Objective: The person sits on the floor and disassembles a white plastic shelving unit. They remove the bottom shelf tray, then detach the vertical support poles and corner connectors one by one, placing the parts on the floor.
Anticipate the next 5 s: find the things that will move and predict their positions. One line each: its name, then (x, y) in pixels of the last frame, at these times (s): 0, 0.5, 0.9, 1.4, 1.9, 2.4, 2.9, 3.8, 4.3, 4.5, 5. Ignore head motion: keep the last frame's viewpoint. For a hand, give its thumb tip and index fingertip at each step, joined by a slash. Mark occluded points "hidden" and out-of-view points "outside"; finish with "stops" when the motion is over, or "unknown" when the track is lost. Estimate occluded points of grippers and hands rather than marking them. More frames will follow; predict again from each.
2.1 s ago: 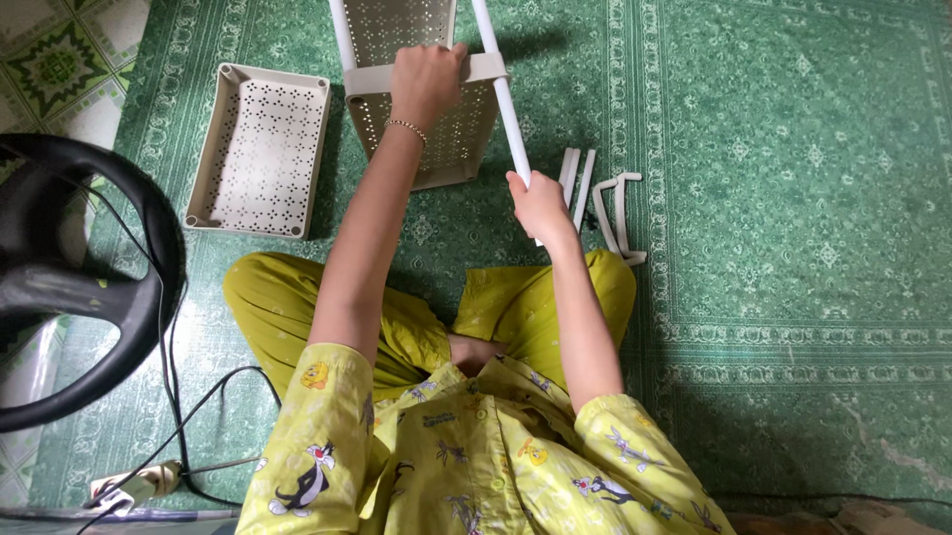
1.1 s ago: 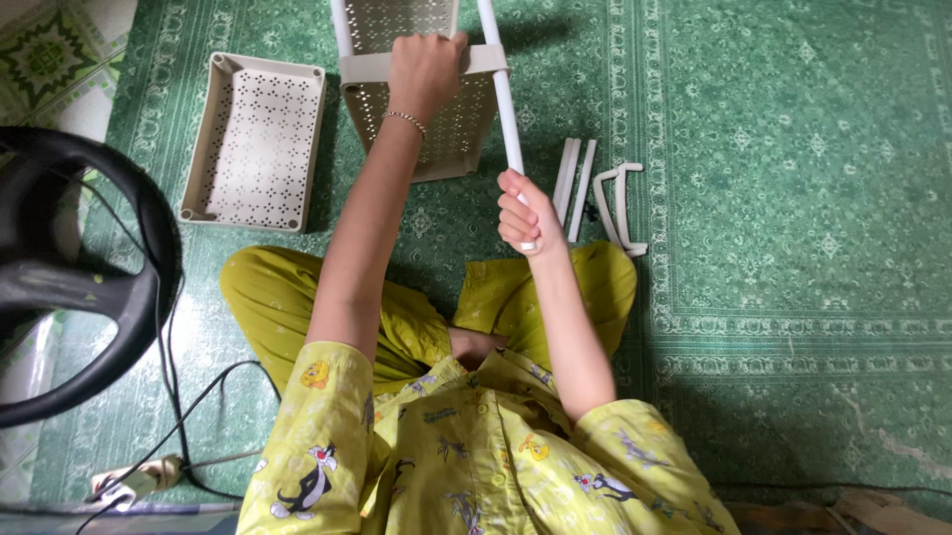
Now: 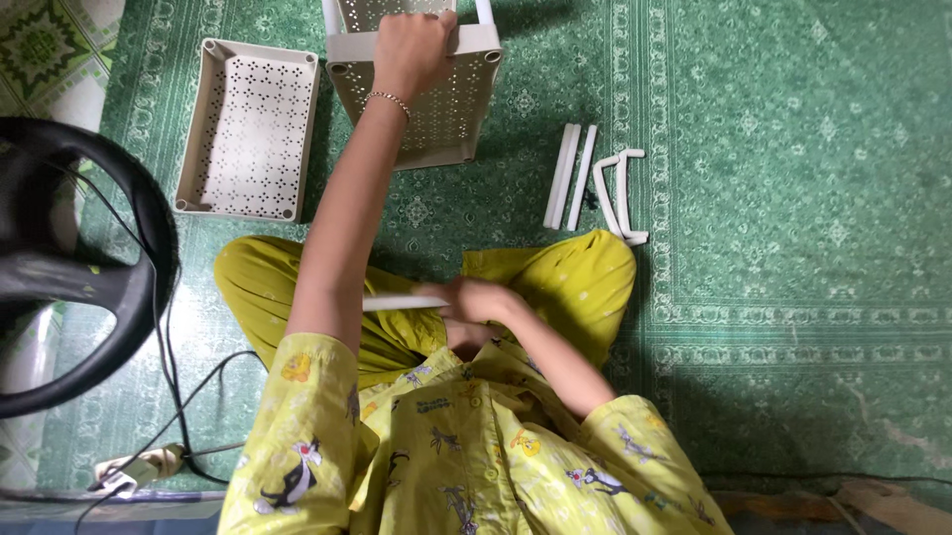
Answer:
white plastic shelving unit: (412, 59) (414, 67) (417, 74) (415, 73) (415, 74) (416, 73) (451, 85) (449, 104) (442, 106) (437, 105) (435, 95)
white plastic support pole: (402, 302) (384, 232) (538, 206) (557, 181) (558, 159) stops
left hand: (445, 59)/(442, 37) (442, 60)/(440, 35) (438, 55)/(443, 30) (440, 59)/(441, 28) (439, 72)/(444, 52) (436, 88)/(442, 68) (411, 105)/(424, 97) (336, 159)/(337, 147) (430, 204)/(410, 182) (512, 213)/(512, 165) (527, 211)/(509, 177)
right hand: (480, 240)/(488, 224) (415, 258)/(409, 255) (528, 230)/(533, 220) (563, 208)/(578, 199) (583, 166)/(605, 158) (503, 200)/(509, 182) (521, 158)/(510, 162) (535, 142)/(540, 159) (524, 139)/(532, 155) (521, 140)/(523, 154) (527, 120)/(530, 149)

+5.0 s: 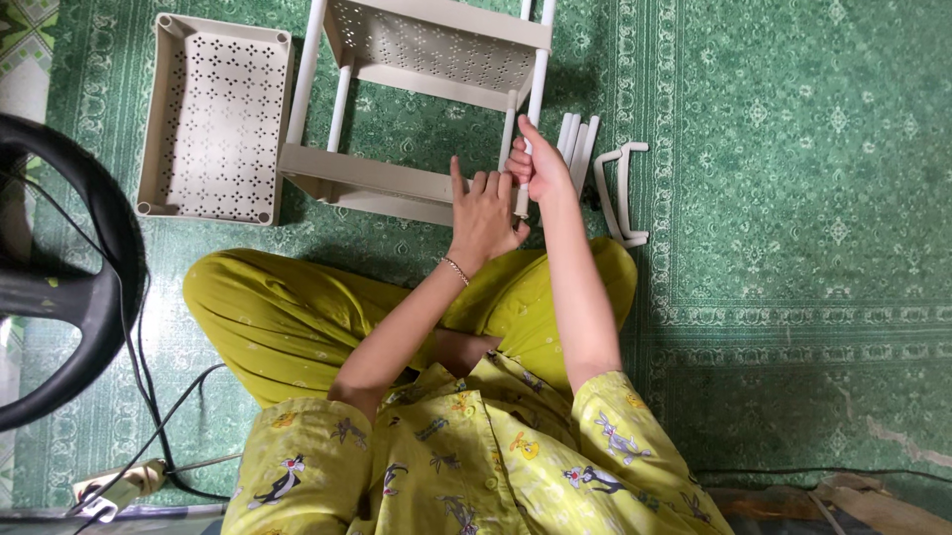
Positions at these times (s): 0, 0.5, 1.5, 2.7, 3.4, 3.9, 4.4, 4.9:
white plastic shelving unit: (422, 89) (419, 77) (420, 69) (446, 70) (445, 72) (448, 65) (465, 73) (452, 72)
left hand: (522, 221)/(504, 184) (525, 222)/(506, 188) (529, 226)/(509, 188) (519, 232)/(508, 194) (517, 228)/(500, 200) (477, 187)/(448, 160) (387, 133)/(373, 128) (437, 177)/(421, 144)
right hand: (523, 116)/(527, 149) (520, 117)/(529, 151) (539, 118)/(538, 148) (533, 139)/(530, 157) (545, 131)/(532, 159) (552, 138)/(530, 158) (547, 85)/(551, 119) (529, 62)/(525, 88)

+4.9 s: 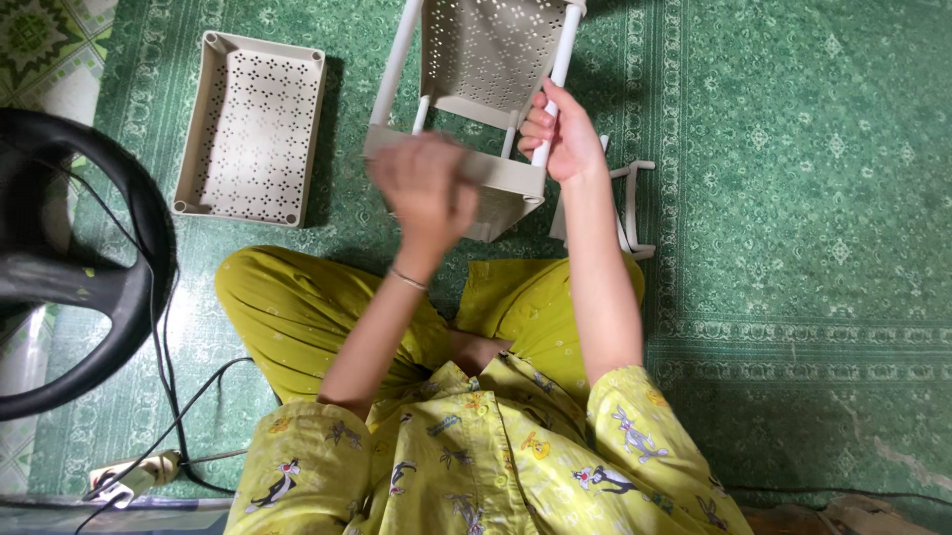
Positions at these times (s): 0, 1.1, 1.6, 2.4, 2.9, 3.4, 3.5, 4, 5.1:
white plastic shelving unit: (479, 89) (487, 84) (487, 83) (482, 80) (457, 82) (466, 86) (466, 88) (454, 92) (452, 83)
left hand: (465, 180)/(453, 149) (501, 179)/(508, 159) (501, 187)/(500, 179) (468, 173)/(466, 169) (392, 135)/(404, 127) (358, 141)/(361, 129) (346, 147)/(348, 133) (368, 197)/(329, 173) (531, 223)/(510, 194)
right hand: (550, 81)/(546, 105) (551, 89)/(558, 117) (547, 102)/(558, 123) (548, 153)/(538, 161) (513, 186)/(509, 194) (557, 171)/(553, 186) (558, 169)/(554, 182) (540, 161)/(534, 177) (539, 136)/(551, 156)

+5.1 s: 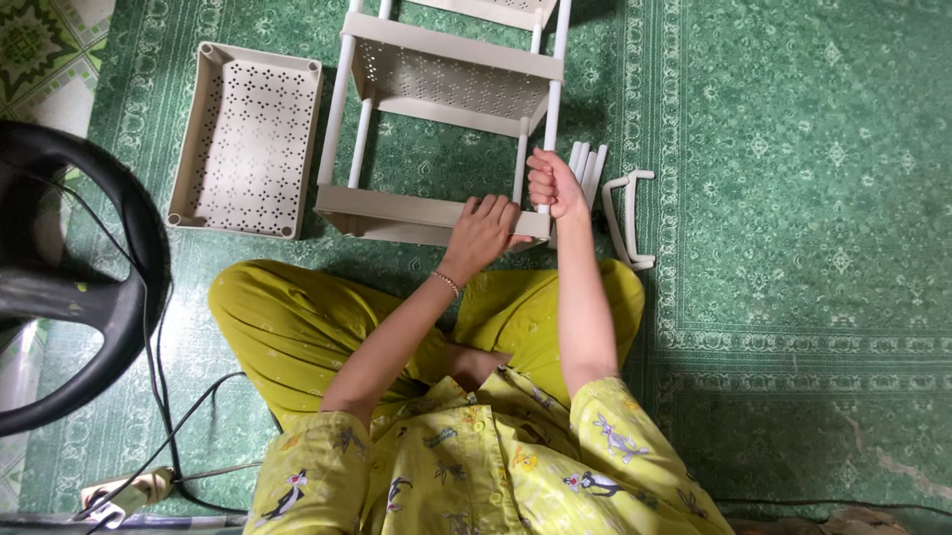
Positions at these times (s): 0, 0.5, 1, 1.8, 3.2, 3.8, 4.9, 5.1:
left hand: (531, 240)/(509, 210) (512, 215)/(510, 213) (508, 217)/(506, 215) (507, 222)/(507, 218) (508, 224)/(507, 220) (508, 224)/(508, 220) (499, 229)/(499, 226) (494, 226)/(494, 221)
right hand: (539, 149)/(551, 169) (532, 156)/(546, 172) (543, 156)/(544, 174) (550, 154)/(549, 178) (539, 166)/(547, 184) (548, 169)/(534, 177) (535, 198)/(524, 204) (531, 200)/(531, 208)

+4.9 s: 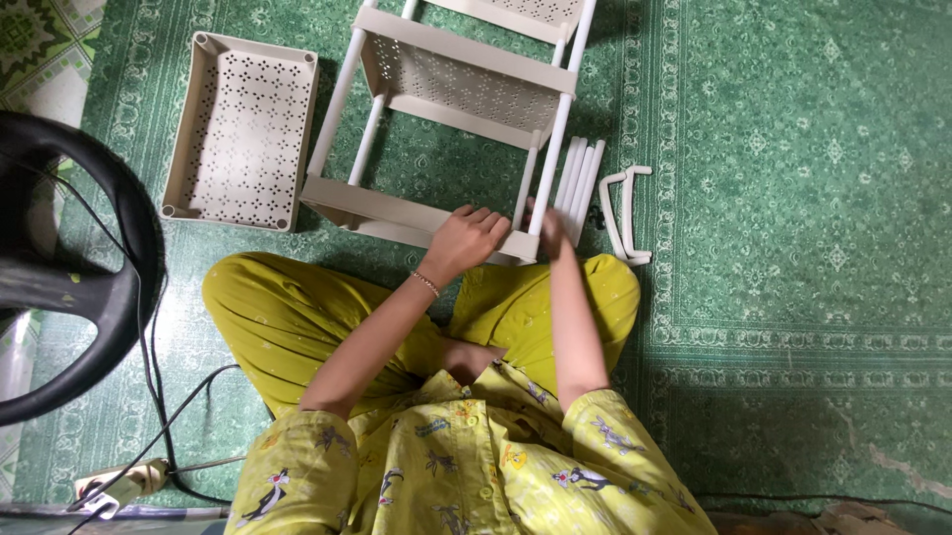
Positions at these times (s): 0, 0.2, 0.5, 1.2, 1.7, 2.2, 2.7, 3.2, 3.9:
white plastic shelving unit: (454, 104) (458, 102) (459, 98) (473, 94) (456, 93) (461, 84) (451, 86) (455, 75) (469, 64)
left hand: (497, 232)/(497, 229) (491, 229)/(492, 224) (459, 204)/(467, 196) (379, 175)/(382, 155) (487, 194)/(492, 157) (508, 211)/(490, 165) (522, 214)/(491, 167) (409, 171)/(350, 144) (396, 191)/(378, 166)
right hand: (534, 200)/(523, 205) (530, 202)/(530, 210) (549, 184)/(557, 208) (541, 107)/(550, 136) (534, 82)/(528, 120) (536, 84)/(528, 123) (527, 85)/(523, 118) (484, 63)/(515, 34) (378, 15)/(384, 57)

